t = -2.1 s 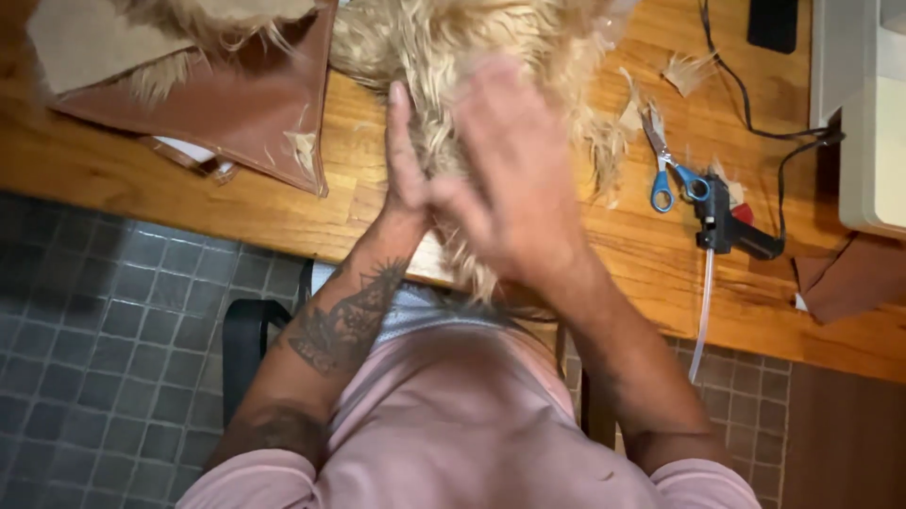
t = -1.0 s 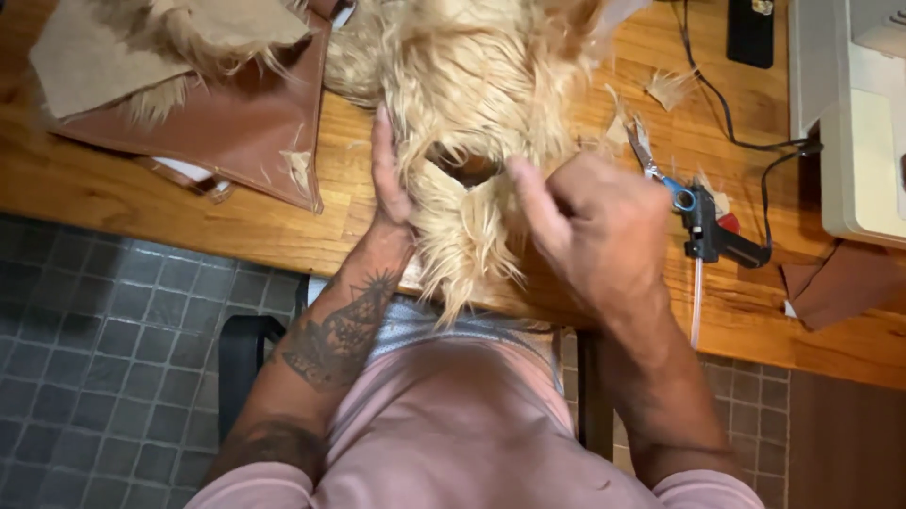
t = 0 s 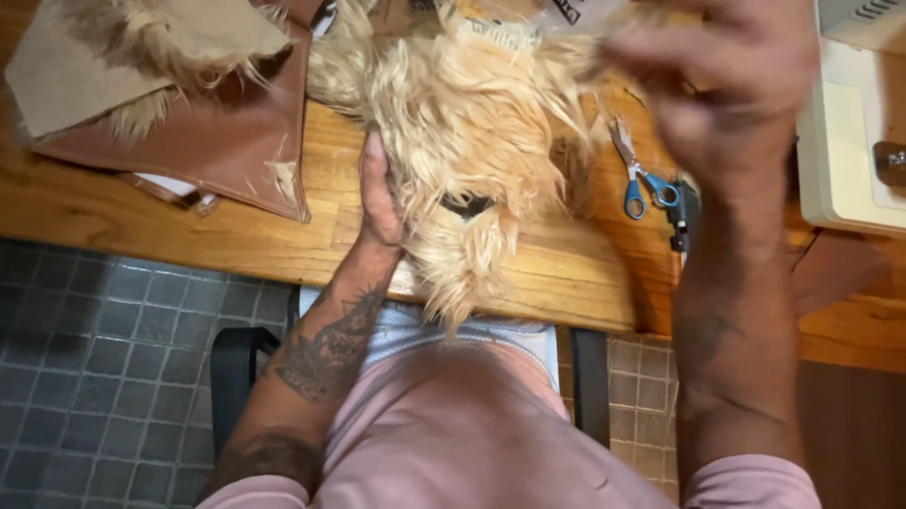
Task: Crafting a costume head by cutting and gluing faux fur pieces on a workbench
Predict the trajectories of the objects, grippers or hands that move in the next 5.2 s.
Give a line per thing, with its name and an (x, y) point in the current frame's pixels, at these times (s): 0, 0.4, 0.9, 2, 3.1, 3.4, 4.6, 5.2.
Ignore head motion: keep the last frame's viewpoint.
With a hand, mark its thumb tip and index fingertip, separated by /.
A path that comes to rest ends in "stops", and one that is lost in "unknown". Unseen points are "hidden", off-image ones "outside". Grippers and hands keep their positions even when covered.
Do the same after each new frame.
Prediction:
blond faux fur costume head: (467, 163) (463, 160) (462, 151) hidden hidden hidden (431, 140) (449, 140)
left hand: (369, 132)/(413, 87) (373, 128)/(431, 88) (371, 134)/(404, 98) unknown
right hand: (616, 37)/(622, 41) (589, 68)/(633, 10) (622, 18)/(616, 14) (536, 27)/(542, 30) (612, 64)/(627, 90) (595, 77)/(592, 74) (522, 70)/(511, 40) (541, 94)/(522, 68)

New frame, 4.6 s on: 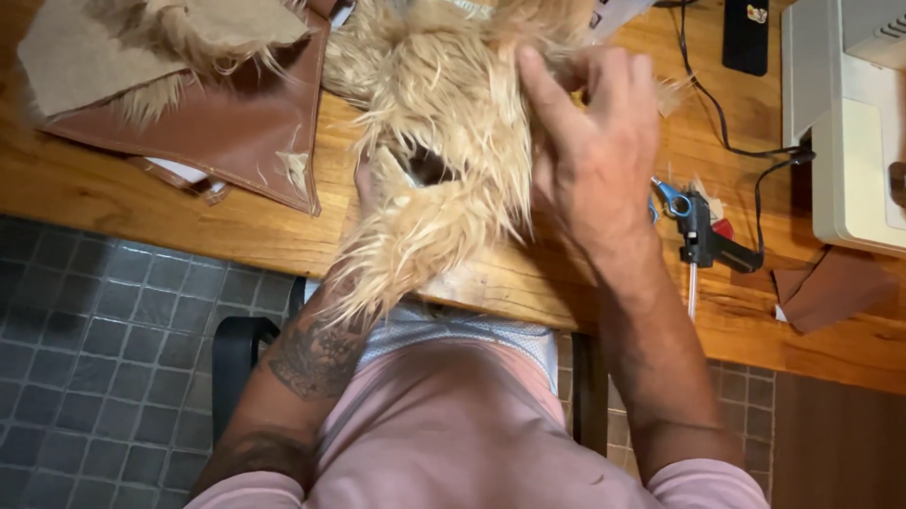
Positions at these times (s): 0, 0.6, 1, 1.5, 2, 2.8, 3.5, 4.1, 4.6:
blond faux fur costume head: (442, 141) (462, 144) (480, 145) (486, 146) (484, 140) (494, 150) (490, 169) (485, 156) (485, 156)
left hand: (330, 163)/(359, 136) (332, 165)/(362, 138) (329, 162)/(362, 136) (325, 167)/(360, 141) (367, 123)/(415, 95) (415, 140)/(440, 123) (428, 195)/(413, 149) (519, 332)/(521, 312) (498, 293)/(498, 292)
right hand: (543, 79)/(536, 49) (561, 104)/(543, 77) (558, 72)/(577, 35) (595, 35)/(571, 19) (669, 22)/(693, 32) (498, 217)/(566, 139) (524, 228)/(576, 166) (518, 320)/(507, 312) (510, 301)/(500, 297)

